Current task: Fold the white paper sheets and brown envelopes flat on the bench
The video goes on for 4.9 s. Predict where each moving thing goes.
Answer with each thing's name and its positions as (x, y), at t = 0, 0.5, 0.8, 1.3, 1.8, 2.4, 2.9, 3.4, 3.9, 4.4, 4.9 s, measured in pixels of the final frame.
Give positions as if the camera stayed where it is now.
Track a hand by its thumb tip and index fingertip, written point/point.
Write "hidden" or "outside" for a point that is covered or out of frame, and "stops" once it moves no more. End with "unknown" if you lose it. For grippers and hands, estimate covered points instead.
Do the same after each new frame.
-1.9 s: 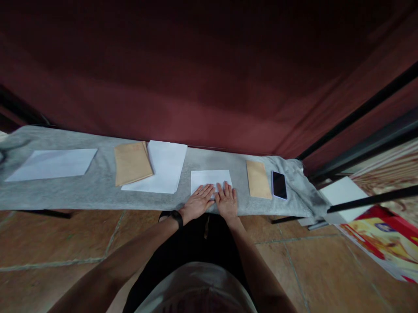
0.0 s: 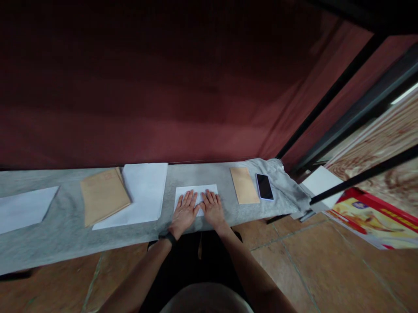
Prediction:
left hand: (199, 207)/(198, 194) (198, 207)/(197, 194) (197, 206)/(198, 193) (197, 202)/(198, 191) (193, 200)/(189, 189) (189, 200)/(184, 189) (193, 205)/(198, 194) (193, 206)/(199, 196) (193, 206)/(200, 197) (204, 200)/(201, 190) (195, 198)/(191, 188)
right hand: (203, 203)/(203, 194) (202, 203)/(204, 192) (202, 202)/(204, 192) (201, 199)/(202, 191) (204, 197)/(207, 188) (202, 204)/(203, 194) (201, 207)/(202, 196) (206, 208)/(208, 196) (211, 208)/(214, 197) (211, 208)/(214, 196) (209, 204)/(213, 194)

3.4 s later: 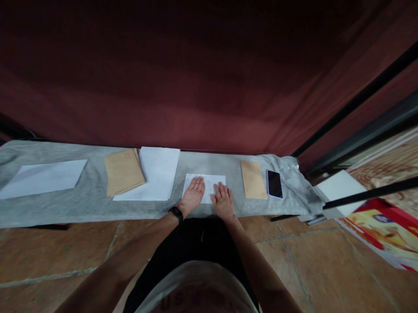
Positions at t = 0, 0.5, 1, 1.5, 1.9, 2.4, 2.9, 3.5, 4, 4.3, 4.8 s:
left hand: (200, 193)/(207, 185) (200, 193)/(207, 185) (211, 188)/(209, 178) (202, 186)/(199, 175) (200, 185)/(198, 176) (193, 189)/(186, 179) (188, 188)/(185, 183) (187, 191)/(187, 187) stops
right hand: (212, 196)/(216, 186) (217, 197)/(221, 187) (217, 196)/(221, 186) (215, 193)/(220, 184) (208, 188)/(212, 180) (217, 188)/(223, 179) (218, 188)/(223, 179) (206, 193)/(209, 183) (218, 191)/(224, 181) (204, 190)/(207, 180) (215, 185)/(219, 177)

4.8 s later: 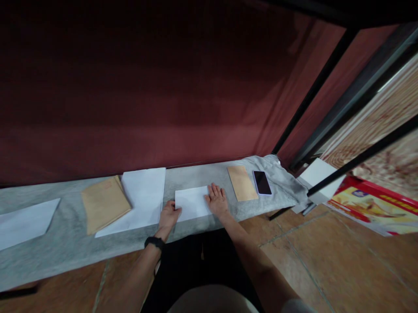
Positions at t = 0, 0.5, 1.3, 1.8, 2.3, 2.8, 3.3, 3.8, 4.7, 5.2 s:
left hand: (179, 209)/(178, 206) (179, 208)/(178, 208) (193, 225)/(186, 225) (187, 231)/(184, 215) (181, 227)/(191, 213) (178, 227)/(190, 217) (186, 210)/(186, 206) (186, 206)/(184, 198) (197, 209)/(197, 198) (192, 207)/(186, 197)
right hand: (206, 197)/(209, 187) (206, 210)/(207, 198) (204, 221)/(195, 213) (215, 224)/(202, 217) (217, 223)/(205, 216) (218, 218)/(209, 214) (214, 207)/(213, 207) (214, 205)/(214, 196) (198, 205)/(198, 196) (210, 201)/(211, 192)

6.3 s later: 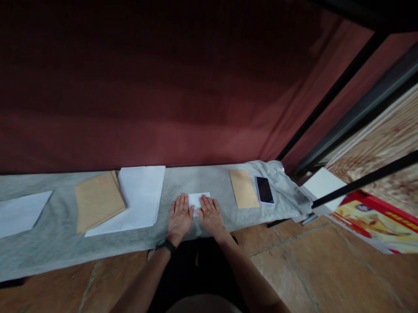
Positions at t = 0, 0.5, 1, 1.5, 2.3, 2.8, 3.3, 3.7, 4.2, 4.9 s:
left hand: (191, 208)/(187, 197) (206, 211)/(206, 199) (206, 205)/(208, 195) (197, 202)/(196, 192) unknown
right hand: (198, 210)/(200, 199) (210, 206)/(209, 196) (211, 205)/(211, 195) (211, 205)/(211, 195) (212, 205)/(212, 195) (204, 206)/(202, 196) (218, 204)/(218, 199) (213, 206)/(210, 198) (203, 206)/(205, 195) (206, 206)/(207, 194)

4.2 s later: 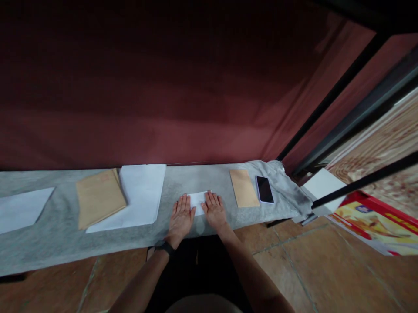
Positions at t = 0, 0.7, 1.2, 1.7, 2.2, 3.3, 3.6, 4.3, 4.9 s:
left hand: (193, 210)/(189, 198) (199, 224)/(197, 209) (199, 225)/(196, 213) (200, 224)/(197, 209) (205, 227)/(201, 210) (206, 222)/(201, 206) (203, 216)/(201, 203) (192, 212)/(189, 199) (190, 213)/(186, 200)
right hand: (203, 205)/(205, 194) (206, 205)/(207, 194) (187, 206)/(183, 200) (203, 204)/(203, 193) (211, 206)/(212, 195) (212, 206)/(213, 195) (212, 206)/(213, 195) (195, 210)/(196, 199) (209, 208)/(211, 197)

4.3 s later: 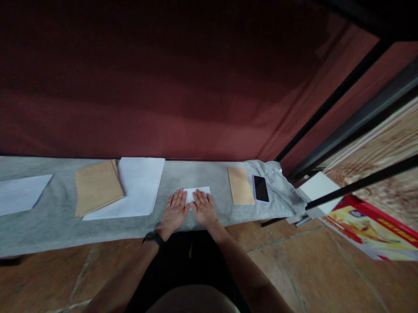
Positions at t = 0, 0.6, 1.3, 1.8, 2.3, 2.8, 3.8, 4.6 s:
left hand: (188, 205)/(186, 193) (186, 207)/(183, 194) (193, 219)/(192, 204) (182, 215)/(193, 206) (185, 215)/(192, 207) (186, 215)/(193, 207) (182, 211)/(190, 204) (183, 203)/(182, 198)
right hand: (192, 204)/(193, 194) (205, 203)/(208, 192) (206, 203)/(208, 192) (206, 203)/(209, 192) (207, 205)/(209, 194) (207, 205)/(209, 195) (208, 208)/(206, 199) (209, 201)/(209, 190)

